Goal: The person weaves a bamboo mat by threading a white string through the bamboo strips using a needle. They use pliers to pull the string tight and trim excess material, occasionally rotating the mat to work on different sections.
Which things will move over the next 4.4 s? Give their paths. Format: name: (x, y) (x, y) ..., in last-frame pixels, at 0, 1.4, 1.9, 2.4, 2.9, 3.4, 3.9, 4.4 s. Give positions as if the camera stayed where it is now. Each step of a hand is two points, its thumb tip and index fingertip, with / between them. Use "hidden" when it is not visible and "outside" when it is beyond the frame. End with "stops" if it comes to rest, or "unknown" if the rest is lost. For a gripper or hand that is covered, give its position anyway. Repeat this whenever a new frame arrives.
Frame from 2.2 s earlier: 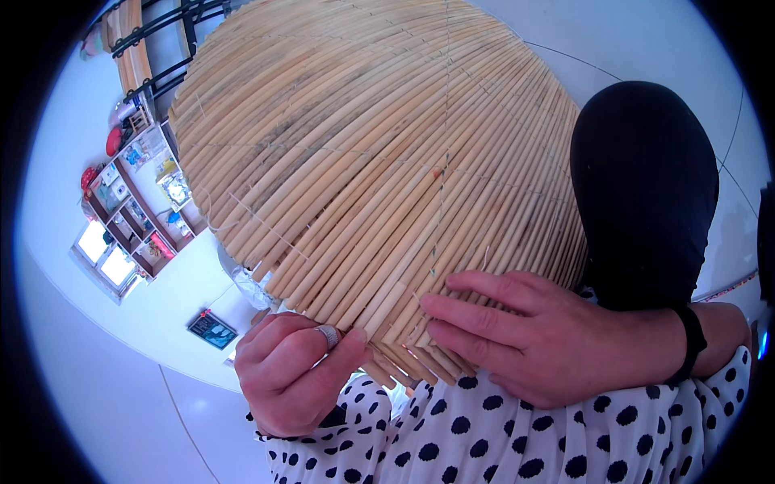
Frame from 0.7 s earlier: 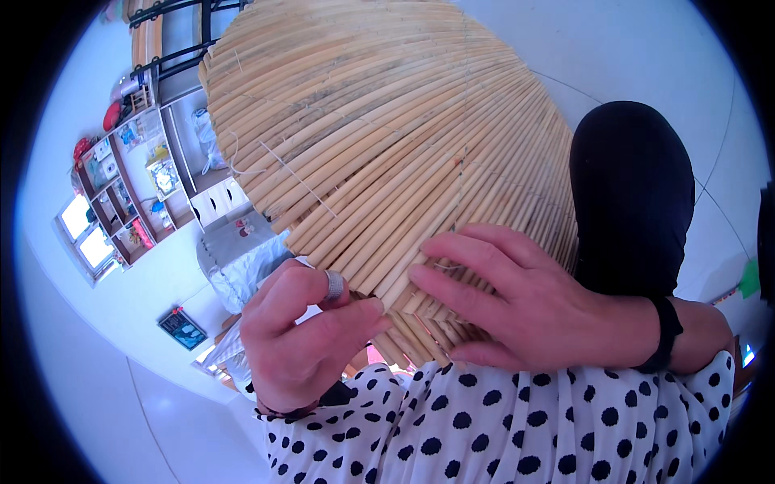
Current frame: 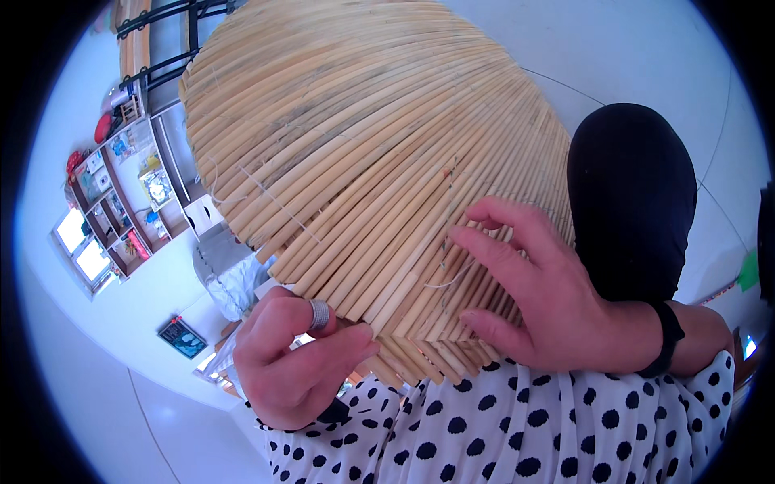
round bamboo mat: (381, 169) (379, 176) (339, 203) (358, 184) (386, 181) (413, 128) (371, 165) (339, 190)
white string: (442, 283) (442, 283) (442, 283) (442, 283) (443, 266) (452, 285) (430, 266) hidden
metal sewing needle: hidden (392, 318) (391, 321) (342, 361) (376, 334) (416, 300) (399, 297) hidden
left hand: (365, 351)/(365, 332) (375, 331)/(365, 319) (383, 317)/(369, 310) (274, 295)/(261, 291) (403, 299)/(401, 285) (421, 292)/(421, 287) (403, 292)/(405, 280) (395, 291)/(391, 286)
right hand: (475, 325)/(459, 239) (439, 373)/(412, 288) (454, 340)/(414, 279) (491, 311)/(438, 257) (508, 313)/(447, 267) (524, 326)/(548, 234) (483, 316)/(448, 250) (453, 331)/(408, 275)

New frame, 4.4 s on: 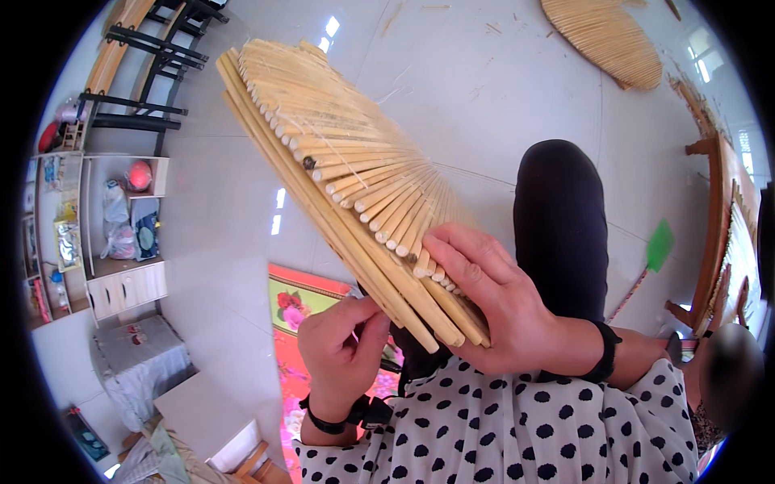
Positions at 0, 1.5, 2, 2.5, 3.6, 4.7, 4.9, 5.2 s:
round bamboo mat: (357, 188) (370, 183) (366, 182) (437, 154) (401, 137) (401, 124) stops
dark-handled pliers: hidden hidden hidden hidden (314, 280) (459, 239) (461, 241) (463, 232)
left hand: (383, 310)/(381, 301) (375, 302)/(379, 291) (395, 293)/(388, 269) (316, 278)/(310, 271) (318, 291)/(316, 274) (518, 259)/(508, 256) (525, 258)/(514, 251) (519, 257)/(504, 255)
right hand: (451, 327)/(432, 238) (444, 330)/(425, 242) (457, 327)/(434, 235) (526, 230)/(525, 176) (509, 241)/(499, 161) (528, 210)/(514, 164) (537, 207)/(521, 162) (521, 222)/(512, 154)

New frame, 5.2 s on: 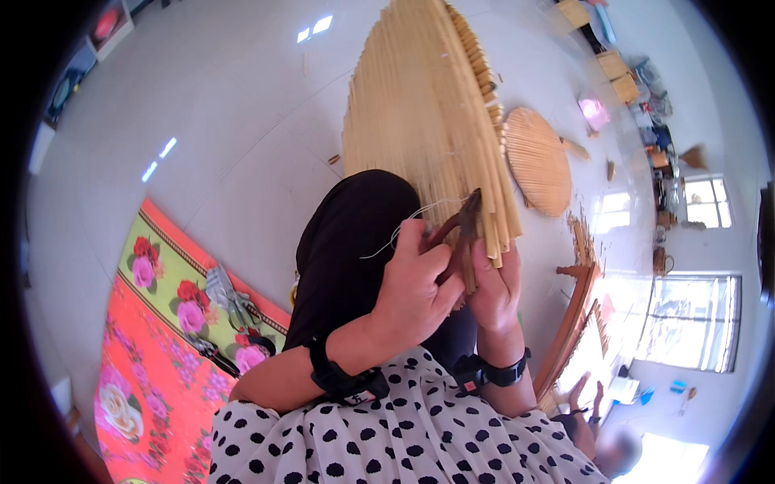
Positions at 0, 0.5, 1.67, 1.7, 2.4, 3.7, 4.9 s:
round bamboo mat: (426, 133) (434, 135) (426, 130) (425, 129) (445, 158) (445, 161) (439, 146)
dark-handled pliers: (460, 226) (458, 227) (453, 225) (452, 223) (343, 281) (225, 325) (225, 325)
white string: (409, 220) (409, 220) (415, 214) (414, 213) (393, 247) (390, 250) (483, 191)
metal sewing needle: hidden hidden hidden hidden (383, 274) (381, 300) (504, 205)
left hand: (461, 271)/(450, 266) (457, 269)/(453, 259) (447, 271)/(442, 262) (445, 271)/(440, 263) (337, 322)/(322, 317) (366, 316)/(367, 305) (475, 219)/(489, 204)
right hand: (477, 244)/(483, 199) (478, 230)/(487, 193) (476, 211)/(489, 185) (475, 211)/(487, 184) (510, 184)/(514, 187) (512, 202)/(513, 200) (516, 215)/(520, 205)

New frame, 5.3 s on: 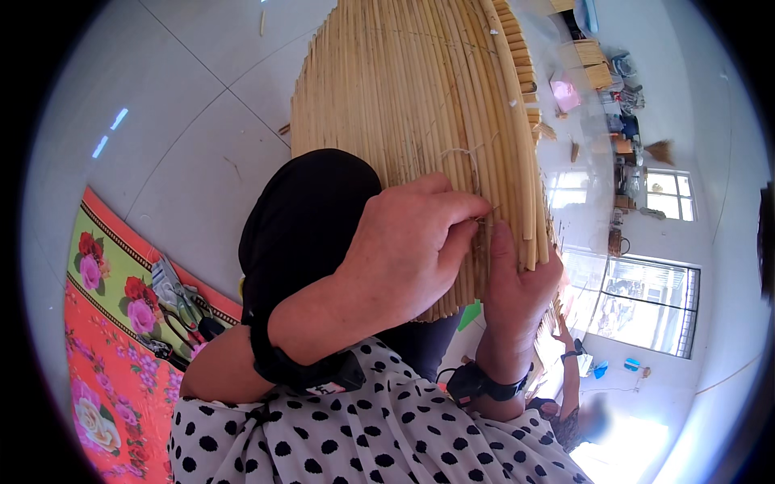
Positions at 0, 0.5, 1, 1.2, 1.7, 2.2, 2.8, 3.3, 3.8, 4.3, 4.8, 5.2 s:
round bamboo mat: (418, 127) (423, 120) (375, 127) (368, 128) (375, 133) (372, 140) (365, 141) (369, 138) (373, 139) (370, 140) stops
left hand: (458, 223)/(477, 208) (452, 238)/(465, 226) (336, 275)/(345, 248) (293, 291)/(308, 261) (306, 292)/(302, 254) (273, 309)/(272, 270) (264, 321)/(272, 297) (258, 312)/(268, 292) (274, 305)/(276, 290) (290, 304)/(279, 288) (321, 284)/(289, 242) (330, 280)/(298, 226)
right hand: (501, 223)/(505, 209) (468, 251)/(482, 224) (375, 367)/(426, 233) (380, 369)/(407, 243) (396, 366)/(396, 235) (385, 360)/(395, 235) (379, 361)/(391, 229) (381, 354)/(391, 226) (383, 353)/(391, 231) (383, 358)/(385, 234) (376, 357)/(386, 234) (375, 355)/(388, 236)

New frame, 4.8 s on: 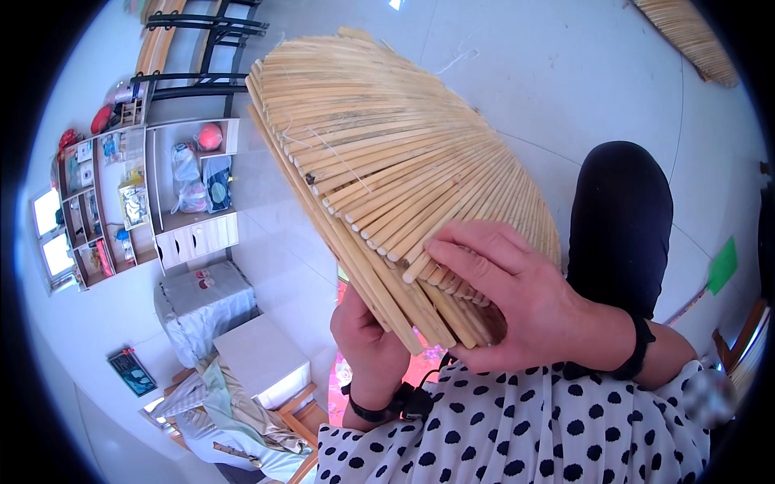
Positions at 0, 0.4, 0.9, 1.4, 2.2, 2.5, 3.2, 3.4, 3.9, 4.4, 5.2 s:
round bamboo mat: (400, 175) (397, 176) (397, 180) (412, 164) (420, 186) (395, 206) (474, 61) outside (560, 107) (540, 82) (530, 75)
left hand: (411, 287)/(392, 261) (412, 285)/(393, 250) (353, 299)/(322, 282) (383, 282)/(344, 257) (317, 258)/(350, 207) (317, 232)/(339, 186) (410, 36)/(404, 17) (511, 51)/(496, 37) (637, 292)/(645, 232) (614, 310)/(628, 261) (607, 152)/(565, 123)
right hand: (458, 345)/(437, 248) (462, 343)/(435, 251) (467, 330)/(440, 237) (461, 341)/(452, 251) (470, 342)/(460, 264) (497, 316)/(502, 243) (546, 12)/(539, 19) outside (680, 126)/(672, 109) (681, 145)/(692, 147) (640, 202)/(667, 158)

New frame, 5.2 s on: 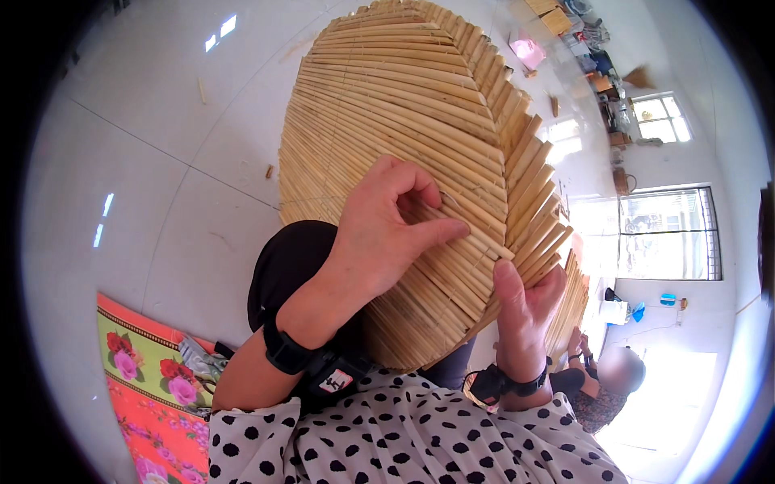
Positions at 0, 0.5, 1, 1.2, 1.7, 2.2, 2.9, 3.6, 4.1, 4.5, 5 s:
round bamboo mat: (412, 169) (405, 164) (399, 167) (391, 170) (379, 171) (402, 168) (398, 183) (398, 183) (401, 180) (390, 172) (377, 186)
dark-handled pliers: hidden hidden hidden hidden (224, 390) (203, 374) (157, 333) (445, 260) (449, 255) (412, 286) (307, 325)
left hand: (456, 230)/(429, 209) (451, 231)/(425, 210) (451, 222)/(425, 204) (432, 205)/(408, 189) (209, 377)/(202, 376) (218, 377)/(203, 376) (148, 330)/(154, 313) (447, 291)/(433, 281) (446, 280)/(439, 264) (425, 297)/(415, 292) (337, 330)/(321, 325)
right hand: (500, 257)/(502, 232) (494, 245)/(495, 221) (498, 234)/(501, 208) (513, 215)/(520, 199) (536, 175)/(533, 163) (507, 195)/(522, 203) (481, 212)/(483, 222) (484, 201)/(484, 205) (478, 204)/(483, 210) (472, 199)/(483, 203) (466, 182)/(477, 186)

